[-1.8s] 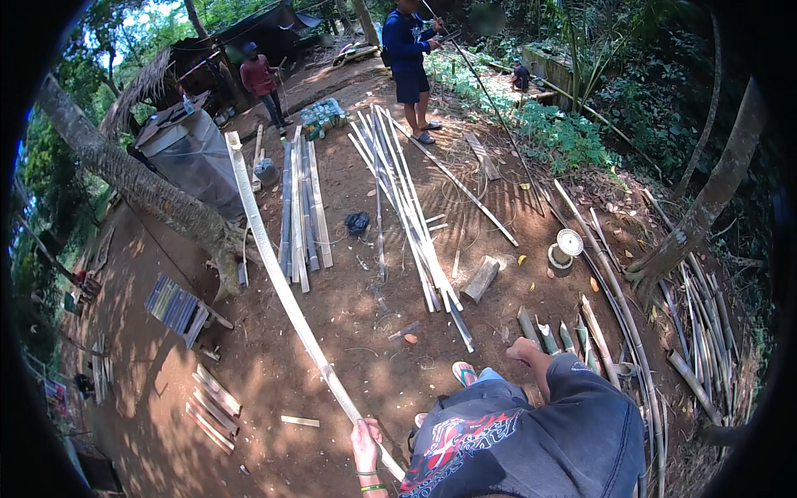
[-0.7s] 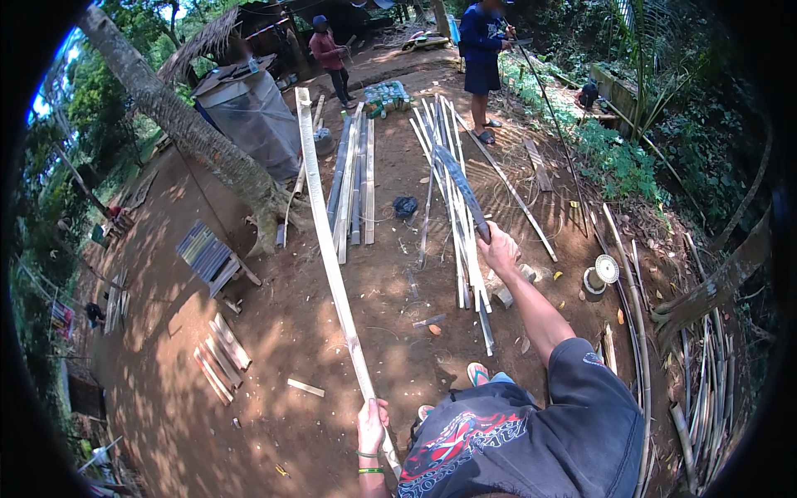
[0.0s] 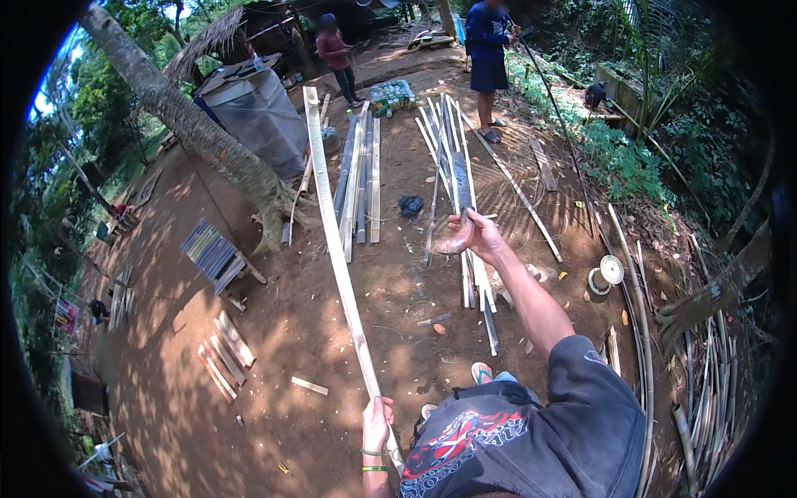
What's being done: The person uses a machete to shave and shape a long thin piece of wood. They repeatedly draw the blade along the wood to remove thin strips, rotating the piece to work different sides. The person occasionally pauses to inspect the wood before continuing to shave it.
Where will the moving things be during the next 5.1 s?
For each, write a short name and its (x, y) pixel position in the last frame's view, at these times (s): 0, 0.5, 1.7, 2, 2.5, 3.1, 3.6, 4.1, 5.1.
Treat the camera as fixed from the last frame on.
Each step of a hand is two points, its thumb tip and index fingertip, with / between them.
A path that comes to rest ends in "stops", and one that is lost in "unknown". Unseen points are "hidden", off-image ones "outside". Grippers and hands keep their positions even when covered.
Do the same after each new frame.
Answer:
long thin bamboo strip: (346, 295) (348, 293) (329, 291) (329, 288) (327, 291) (329, 301) (346, 307) (372, 321) (365, 308)
machete with brown handle: (463, 199) (470, 197) (433, 193) (434, 190) (448, 190) (447, 207) (368, 238) (338, 232) (350, 305)
left hand: (375, 398)/(391, 404) (375, 397)/(390, 404) (363, 406)/(378, 412) (363, 406)/(375, 411) (364, 408)/(375, 414) (362, 402)/(381, 416) (370, 394)/(389, 413) (390, 392)/(408, 411) (364, 345)/(390, 361)
right hand: (471, 208)/(456, 216) (468, 204)/(454, 212) (431, 216)/(422, 222) (432, 218)/(426, 222) (441, 217)/(442, 218) (443, 245)/(450, 237) (394, 300)/(409, 298) (356, 302)/(362, 294) (400, 321)/(419, 308)

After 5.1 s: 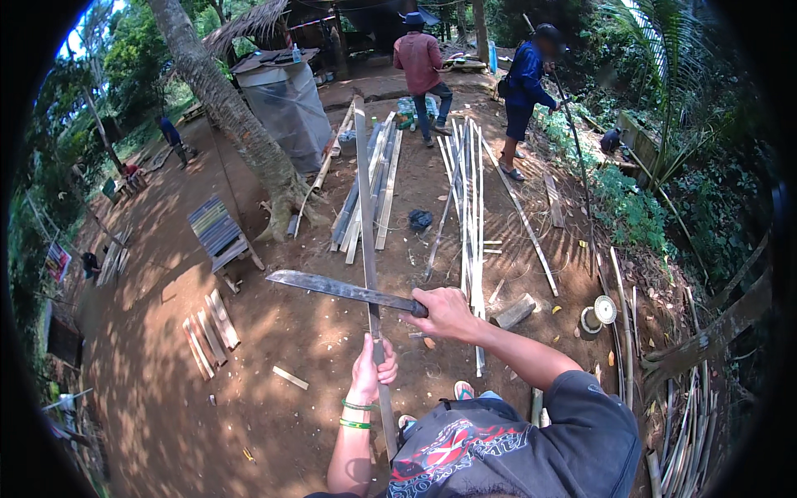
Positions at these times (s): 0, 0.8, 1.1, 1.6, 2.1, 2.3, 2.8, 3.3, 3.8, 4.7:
long thin bamboo strip: (372, 299) (371, 295) (369, 287) (382, 279) (388, 282) (383, 293) (389, 303) (378, 304) (376, 295) (373, 279)
machete with brown handle: (359, 294) (364, 324) (376, 223) (410, 96) (429, 97) (392, 157) (381, 318) (371, 272) (369, 221) (426, 96)
left hand: (365, 335)/(388, 354) (386, 337)/(384, 359) (389, 337)/(386, 357) (400, 334)/(400, 353) (405, 334)/(405, 350) (402, 334)/(402, 352) (403, 336)/(405, 358) (391, 334)/(392, 354) stops
right hand: (404, 316)/(423, 307) (418, 320)/(424, 313) (428, 246)/(436, 242) (433, 123)/(434, 121) (444, 120)/(448, 121) (435, 185)/(442, 183) (431, 305)/(436, 297) (423, 279)/(429, 274) (422, 230)/(427, 227) (449, 126)/(454, 128)

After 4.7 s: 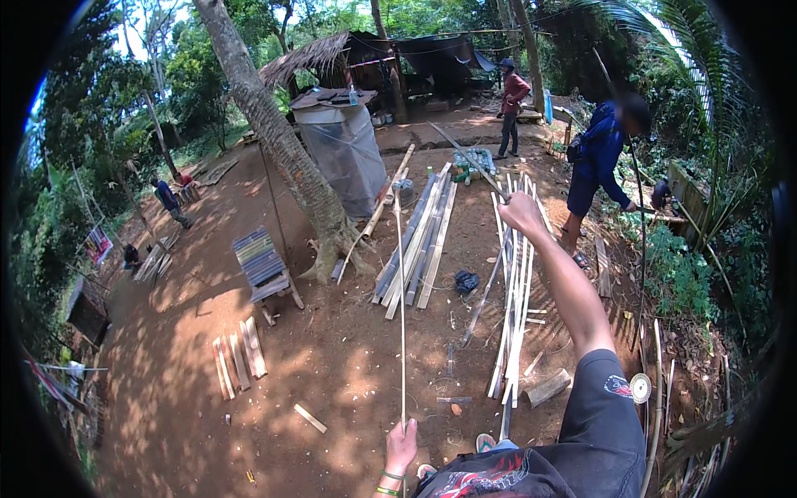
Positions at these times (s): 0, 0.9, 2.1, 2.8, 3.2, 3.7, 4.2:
long thin bamboo strip: (403, 361) (409, 352) (414, 365) (407, 348) (415, 349) (419, 352) (423, 359)
machete with brown handle: (479, 169) (413, 370) (388, 314) (376, 339) (409, 322) (407, 327) (428, 271)
left hand: (413, 421)/(411, 434) (408, 427)/(410, 439) (416, 425)/(412, 433) (403, 375)/(420, 384) (412, 370)/(424, 388) (419, 375)/(426, 393) (424, 375)/(431, 391)
right hand: (502, 207)/(507, 207) (460, 330)/(463, 325) (425, 344)/(426, 335) (423, 358)/(430, 352) (461, 342)/(469, 330) (468, 304)/(472, 301) (487, 251)/(491, 249)

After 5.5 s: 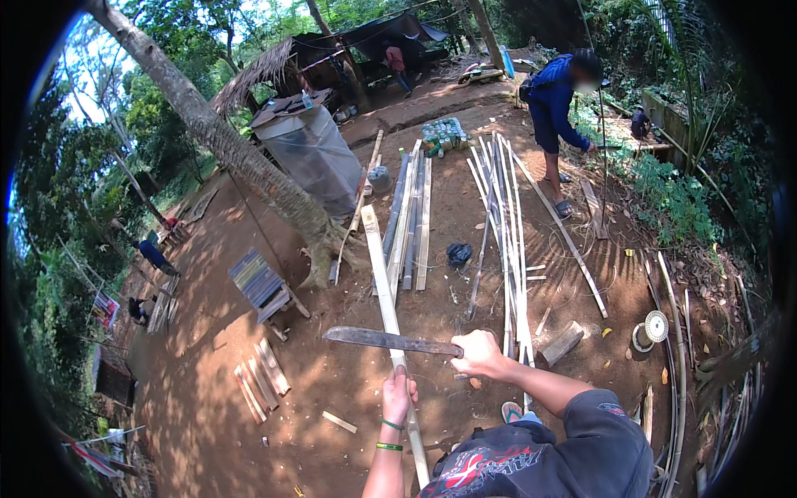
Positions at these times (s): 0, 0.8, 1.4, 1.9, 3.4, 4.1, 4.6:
long thin bamboo strip: (395, 346) (430, 336) (439, 327) (435, 333) (424, 343) (418, 343) (394, 349)
machete with brown handle: (405, 344) (429, 355) (459, 233) (445, 260) (424, 241) (468, 236) (489, 325)
left hand: (400, 367)/(410, 378) (439, 367)/(446, 378) (449, 368)/(455, 378) (449, 370)/(455, 381) (434, 368)/(434, 368) (424, 365)/(431, 376) (417, 368)/(396, 369)
right hand: (454, 359)/(462, 353) (476, 351)/(479, 341) (503, 232)/(507, 229) (491, 260)/(498, 258) (472, 260)/(479, 254) (499, 275)/(505, 276) (507, 360)/(512, 359)

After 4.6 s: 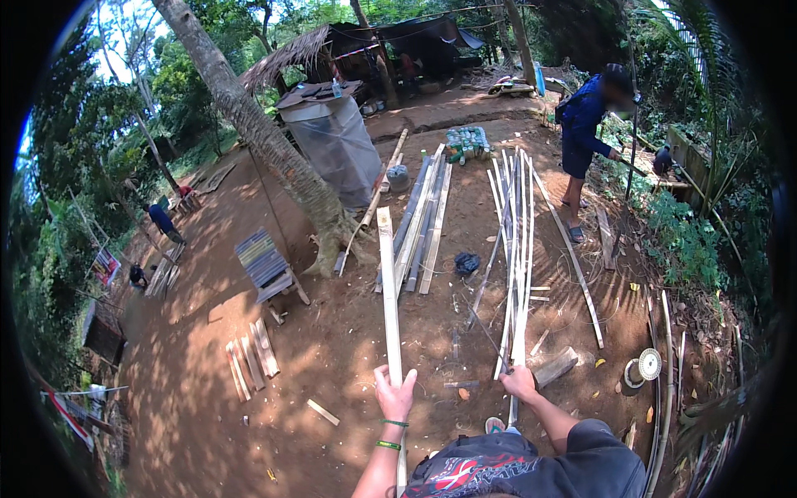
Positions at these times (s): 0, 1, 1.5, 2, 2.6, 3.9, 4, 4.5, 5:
long thin bamboo strip: (394, 349) (390, 352) (401, 348) (418, 330) (432, 332) (418, 335) stops
machete with brown handle: (489, 339) (455, 316) (385, 363) (394, 339) (477, 177) (411, 350) (426, 293) (475, 254) (400, 358)
left hand: (413, 371)/(393, 369) (384, 377)/(401, 372) (395, 368)/(407, 378) (412, 366)/(418, 381) (417, 366)/(422, 381) (410, 361)/(413, 369) (410, 361)/(413, 371) (424, 364)/(422, 373) (421, 364)/(427, 377)
right hand: (502, 376)/(507, 376) (481, 350)/(490, 353) (438, 373)/(444, 362) (455, 332)/(460, 325) (501, 227)/(506, 229) (458, 348)/(461, 337) (474, 301)/(477, 299) (488, 295)/(492, 298) (458, 351)/(464, 341)

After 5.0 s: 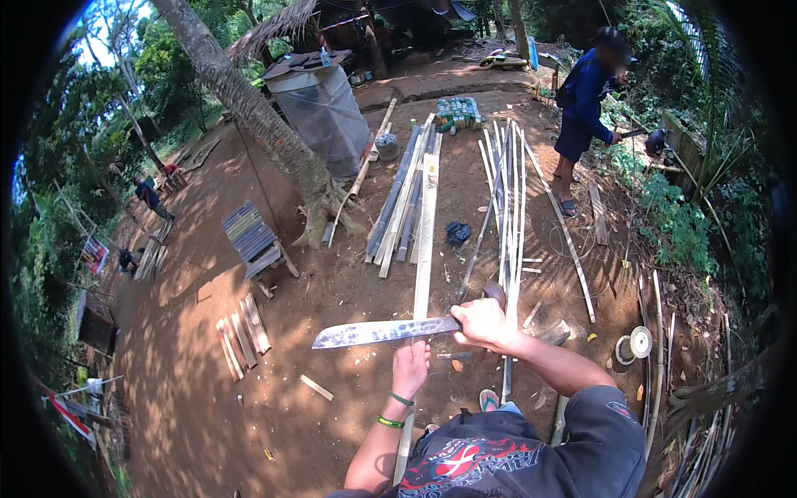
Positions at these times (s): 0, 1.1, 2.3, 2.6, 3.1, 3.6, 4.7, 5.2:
long thin bamboo strip: (421, 303) (421, 308) (414, 321) (414, 311) (430, 311) (426, 319) (441, 317) (440, 315)
machete with brown handle: (401, 330) (488, 129) (398, 266) (426, 175) (461, 148) (416, 302) (477, 174) (428, 250)
left hand: (423, 336)/(430, 349) (416, 332)/(427, 343) (407, 328)/(417, 355) (408, 326)/(419, 353) (419, 334)/(432, 362) (427, 337)/(433, 355) (441, 339)/(442, 347) (441, 328)/(446, 339)
right hand: (462, 323)/(468, 312) (521, 181)/(525, 185) (460, 244)/(462, 239) (478, 210)/(475, 207) (493, 179)/(495, 181) (476, 286)/(478, 279) (516, 214)/(520, 215) (458, 288)/(463, 285)

